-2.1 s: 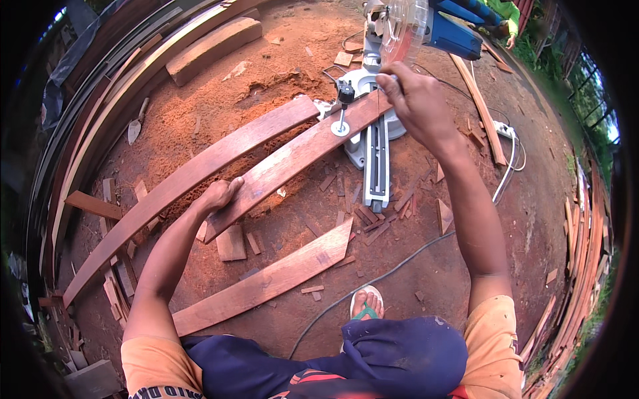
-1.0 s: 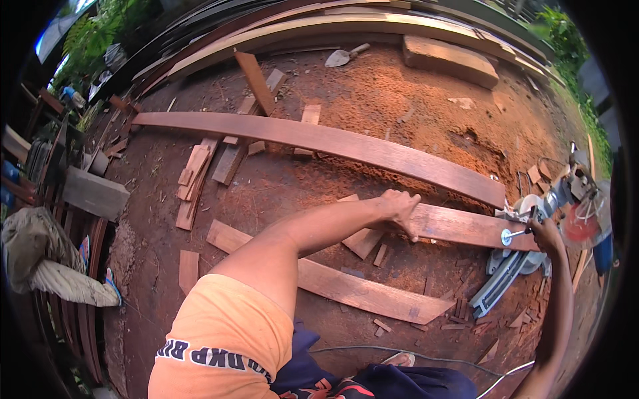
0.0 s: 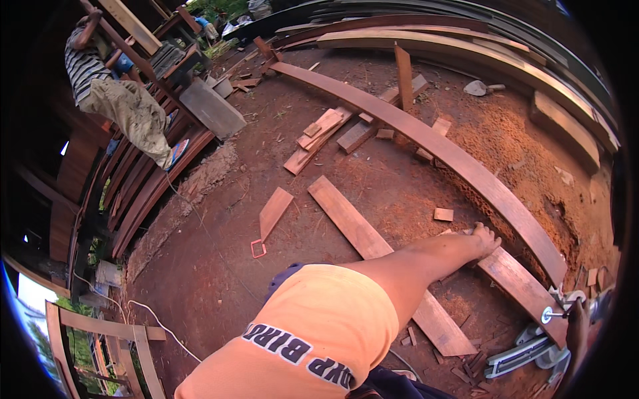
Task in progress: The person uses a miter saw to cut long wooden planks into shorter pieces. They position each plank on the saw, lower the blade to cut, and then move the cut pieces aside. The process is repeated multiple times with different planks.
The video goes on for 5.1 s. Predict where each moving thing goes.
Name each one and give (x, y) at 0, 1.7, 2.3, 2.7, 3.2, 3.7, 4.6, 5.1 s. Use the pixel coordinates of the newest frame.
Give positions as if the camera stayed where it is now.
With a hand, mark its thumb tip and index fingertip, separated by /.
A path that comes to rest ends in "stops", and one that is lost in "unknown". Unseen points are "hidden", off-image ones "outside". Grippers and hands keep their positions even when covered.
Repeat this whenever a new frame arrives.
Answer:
shorter reddish plank with mitered end: (509, 279) (517, 290) (432, 263) (401, 247) stops
left hand: (476, 262)/(497, 238) (501, 271)/(514, 259) (387, 214)/(416, 203) (357, 239)/(362, 230) (275, 163)/(270, 152) (444, 193)/(450, 179) (474, 245)/(486, 220) (168, 42)/(128, 60)
right hand: (575, 314)/(572, 313) (576, 337)/(575, 330) (543, 303)/(555, 279) (448, 359)/(459, 344) (447, 347)/(458, 336) (437, 381)/(450, 378) (454, 396)/(461, 394) unknown

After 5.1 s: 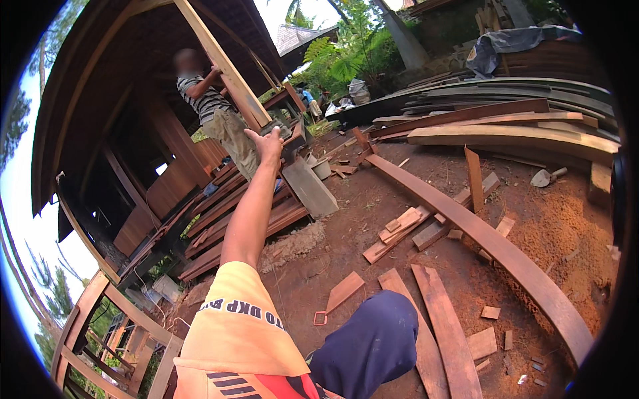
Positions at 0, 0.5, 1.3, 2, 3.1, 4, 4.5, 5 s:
longer reddish plank with pointed end: (423, 339) (423, 339) (423, 339) (423, 339) (403, 308) (556, 215) outside outside
left hand: (279, 129)/(245, 132) (230, 70)/(197, 85) (230, 127)/(205, 138) (392, 321)/(400, 313) (389, 278)/(400, 281) (467, 340)/(492, 327) (424, 371)/(437, 359) (390, 387)/(399, 369)

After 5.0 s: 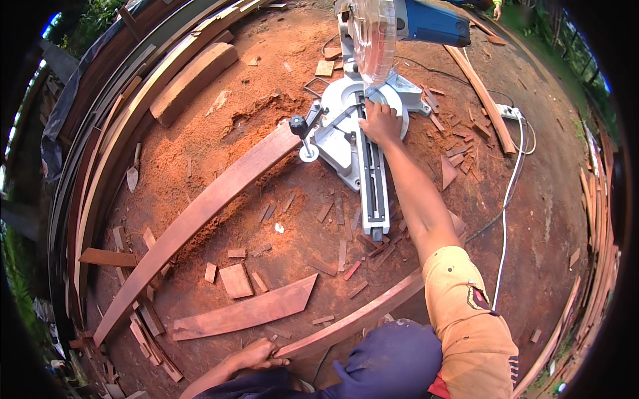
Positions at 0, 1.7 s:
longer reddish plank with pointed end: (374, 309) (248, 339)
small triangular wood offcut: (374, 115) (486, 187)
left hand: (289, 365)/(270, 358) (150, 386)/(138, 370)
right hand: (367, 117)/(371, 101) (379, 247)/(382, 221)

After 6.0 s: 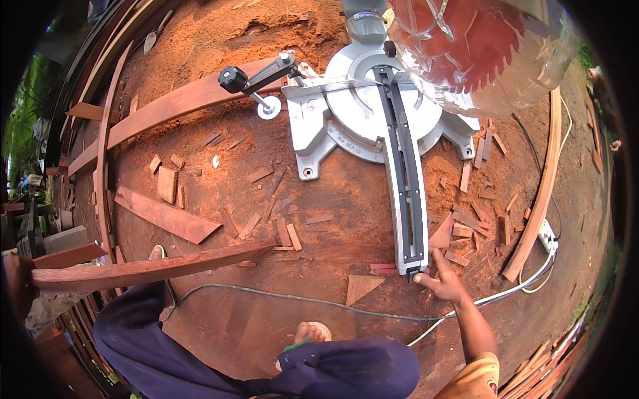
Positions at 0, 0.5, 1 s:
longer reddish plank with pointed end: (155, 269) (167, 257) (261, 263)
left hand: (37, 268)/(30, 263) (44, 301)/(28, 277) (214, 278)/(224, 260)
right hand: (416, 278)/(418, 251) (408, 329)/(421, 298) (354, 262)/(355, 239)

